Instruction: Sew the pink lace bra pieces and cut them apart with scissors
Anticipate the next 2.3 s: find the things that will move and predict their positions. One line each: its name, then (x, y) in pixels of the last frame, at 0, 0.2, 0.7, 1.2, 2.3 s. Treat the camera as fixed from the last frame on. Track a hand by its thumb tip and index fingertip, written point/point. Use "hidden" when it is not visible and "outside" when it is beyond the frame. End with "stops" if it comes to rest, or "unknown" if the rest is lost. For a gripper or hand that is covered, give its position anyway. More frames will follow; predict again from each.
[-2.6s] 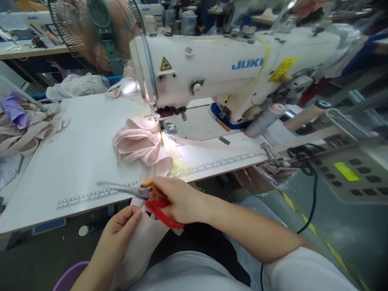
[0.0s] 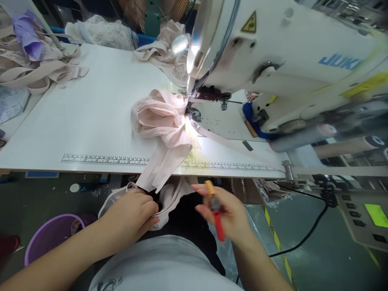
red and orange scissors: (215, 208) (167, 219) (178, 217) (182, 210) (148, 241)
pink lace bra piece: (159, 206) (150, 204) (145, 214) (125, 251) (100, 280)
left hand: (155, 213)/(152, 220) (160, 215)/(156, 224) (116, 212)/(126, 210) (122, 228)/(128, 205) (117, 235)/(110, 241)
right hand: (197, 205)/(196, 197) (170, 225)/(181, 221) (174, 222)/(189, 219) (170, 223)/(173, 213) outside/(162, 239)

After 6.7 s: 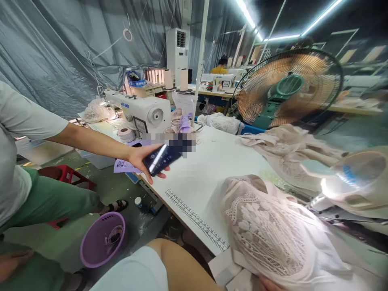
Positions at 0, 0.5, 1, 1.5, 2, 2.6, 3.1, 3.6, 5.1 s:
pink lace bra piece: hidden hidden (271, 231) (232, 195) (227, 201) outside hidden (222, 168) (244, 216)

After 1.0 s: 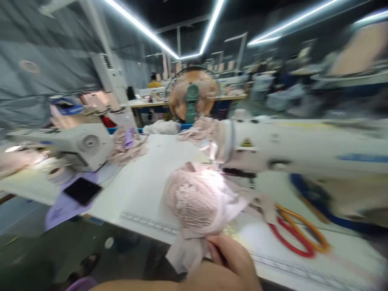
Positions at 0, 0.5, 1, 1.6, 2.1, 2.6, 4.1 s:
pink lace bra piece: (200, 202) (174, 188) (166, 196) (213, 270) outside (150, 172) (185, 201)
left hand: (190, 267)/(196, 257) (139, 221)/(146, 210) (140, 226)/(148, 219) (200, 226)/(193, 221) (243, 259)/(222, 254) (147, 153)/(143, 158) (175, 228)/(182, 223)
right hand: (211, 246)/(206, 249) (197, 193)/(196, 181) (193, 212)/(187, 206) (257, 241)/(245, 246) (331, 282)/outside (204, 174)/(199, 174) (199, 244)/(188, 234)

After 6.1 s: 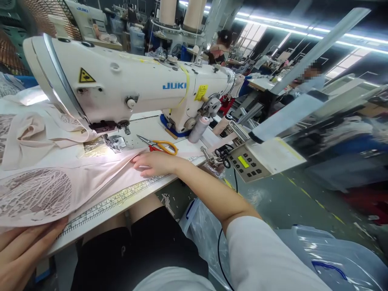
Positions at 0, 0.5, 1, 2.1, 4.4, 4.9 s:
pink lace bra piece: (55, 190) (57, 188) (56, 195) (90, 185) (146, 223) (150, 252)
pink lace bra piece: (21, 136) (21, 136) (21, 136) (21, 136) (21, 136) outside
right hand: (143, 175)/(140, 176) (146, 177)/(137, 174) (139, 184)/(138, 180) (86, 240)/(69, 234) (170, 230)/(163, 220) unknown

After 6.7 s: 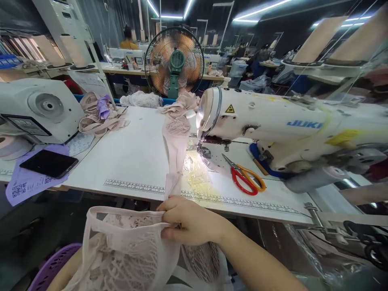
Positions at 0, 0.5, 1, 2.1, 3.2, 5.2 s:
red and orange scissors: (242, 175) (242, 175) (242, 175) (242, 175) (241, 170) (188, 253)
pink lace bra piece: (129, 247) (151, 230) (148, 252) (189, 236) (178, 230) (160, 241)
right hand: (162, 240)/(172, 239) outside (181, 226)/(193, 232) (175, 220)/(181, 216) (250, 178)/(248, 175) (178, 270)/(197, 269)

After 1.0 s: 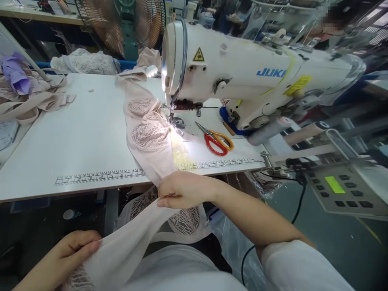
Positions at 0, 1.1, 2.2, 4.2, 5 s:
red and orange scissors: (213, 139) (213, 139) (211, 136) (170, 225) (228, 211)
pink lace bra piece: (118, 252) (162, 220) (152, 214) (131, 234) (155, 221)
left hand: (102, 235)/(92, 259) (147, 202)/(141, 207) (139, 196)/(138, 206) (144, 211)/(143, 220) (130, 219)/(132, 224)
right hand: (158, 205)/(171, 207) (149, 203)/(155, 197) (219, 142)/(218, 139) (162, 245)/(180, 234) (210, 208)/(214, 217)

